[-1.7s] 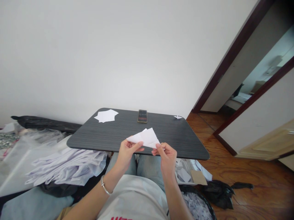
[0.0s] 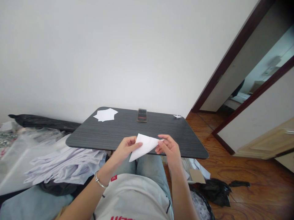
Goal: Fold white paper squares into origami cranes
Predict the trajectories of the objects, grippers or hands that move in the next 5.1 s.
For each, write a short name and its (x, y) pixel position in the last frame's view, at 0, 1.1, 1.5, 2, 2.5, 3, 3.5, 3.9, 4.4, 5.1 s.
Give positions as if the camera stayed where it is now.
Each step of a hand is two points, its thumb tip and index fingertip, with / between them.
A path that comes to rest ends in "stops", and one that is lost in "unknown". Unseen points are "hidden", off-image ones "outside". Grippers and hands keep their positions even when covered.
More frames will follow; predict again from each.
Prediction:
left hand: (144, 144)/(143, 145) (143, 143)/(143, 144) (143, 143)/(143, 144) (146, 145)/(147, 144) (144, 146)/(144, 147) (144, 142)/(144, 142) (144, 142)/(145, 142) (145, 144)/(141, 151) (145, 143)/(146, 144) (146, 144)/(143, 148)
right hand: (157, 142)/(157, 140) (151, 144)/(148, 150) (151, 146)/(149, 147) (150, 147)/(150, 150) (149, 147)/(150, 151) (152, 145)/(149, 151) (152, 146)/(150, 149) (149, 146)/(149, 150) (155, 142)/(152, 149) (150, 146)/(150, 149)

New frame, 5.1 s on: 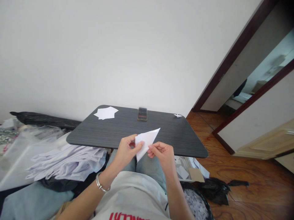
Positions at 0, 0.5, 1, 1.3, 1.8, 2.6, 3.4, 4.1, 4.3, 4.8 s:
left hand: (145, 143)/(142, 147) (142, 139)/(141, 134) (143, 140)/(140, 132) (146, 142)/(146, 142) (146, 144)/(143, 147) (147, 150)/(147, 146) (146, 151)/(148, 145) (147, 148)/(146, 150) stops
right hand: (149, 145)/(149, 148) (149, 144)/(150, 148) (148, 144)/(147, 147) (148, 144)/(147, 147) (155, 142)/(155, 144) (152, 144)/(153, 147) (154, 142)/(155, 142) stops

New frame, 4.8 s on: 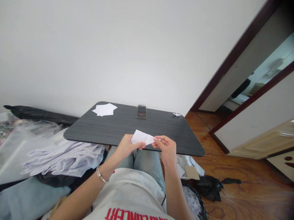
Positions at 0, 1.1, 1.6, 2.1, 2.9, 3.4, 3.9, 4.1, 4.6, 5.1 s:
white paper folded into a triangle: (142, 138) (143, 138) (146, 136) (147, 142) (148, 141) (149, 143) (147, 143) (147, 142) (145, 140) (143, 138)
left hand: (146, 144)/(144, 145) (148, 145)/(146, 146) (143, 140)/(140, 142) (142, 144)/(139, 145) (138, 135)/(135, 137) (139, 136)/(136, 139) (143, 139)/(140, 138) (142, 137)/(141, 137) (145, 141)/(144, 143) (142, 137)/(139, 141)
right hand: (154, 138)/(154, 138) (149, 140)/(150, 144) (155, 138)/(155, 142) (148, 142)/(150, 145) (151, 139)/(150, 142) (154, 138)/(154, 138) (152, 139)/(152, 140) (152, 139)/(153, 140) (152, 137)/(153, 141) (157, 135)/(153, 138)

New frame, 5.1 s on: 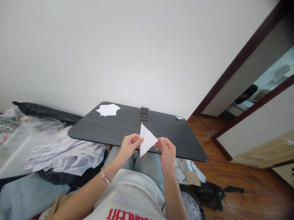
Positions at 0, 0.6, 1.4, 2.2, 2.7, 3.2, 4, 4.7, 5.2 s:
white paper folded into a triangle: (147, 140) (147, 140) (143, 139) (151, 140) (153, 144) (152, 144) (151, 145) (151, 151) (151, 155)
left hand: (146, 139)/(143, 142) (146, 140)/(143, 145) (148, 143)/(147, 144) (148, 143)/(149, 139) (147, 143)/(147, 141) (146, 143)/(147, 141) (144, 138)/(145, 146) (149, 145)/(146, 151) (150, 147)/(148, 152)
right hand: (161, 138)/(157, 140) (157, 141)/(156, 142) (153, 141)/(152, 143) (155, 142)/(157, 137) (152, 144)/(149, 141) (152, 144)/(149, 141) (151, 144)/(148, 144) (158, 140)/(157, 143) (157, 140)/(156, 142)

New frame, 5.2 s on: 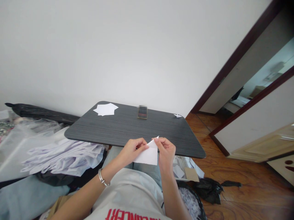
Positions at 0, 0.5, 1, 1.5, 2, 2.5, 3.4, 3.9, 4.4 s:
right hand: (155, 139)/(155, 141) (156, 138)/(156, 141) (156, 138)/(156, 138) (154, 139)/(154, 142) (153, 140)/(152, 140) (154, 139)/(156, 139) (153, 139)/(151, 139) (152, 139)/(150, 139) (152, 140)/(148, 141)

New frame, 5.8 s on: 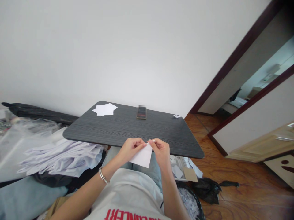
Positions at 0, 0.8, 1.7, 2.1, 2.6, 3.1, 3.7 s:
white paper folded into a triangle: (144, 157) (145, 156) (155, 146) (153, 146) (138, 144) (141, 145) (143, 155)
left hand: (147, 144)/(144, 150) (146, 145)/(144, 151) (134, 141)/(133, 145) (142, 144)/(142, 143) (138, 135)/(136, 137) (144, 142)/(143, 142) (146, 149)/(146, 150)
right hand: (149, 140)/(148, 145) (149, 140)/(150, 145) (167, 136)/(166, 140) (166, 137)/(164, 140) (147, 145)/(148, 148) (146, 144)/(146, 147) (147, 144)/(149, 147)

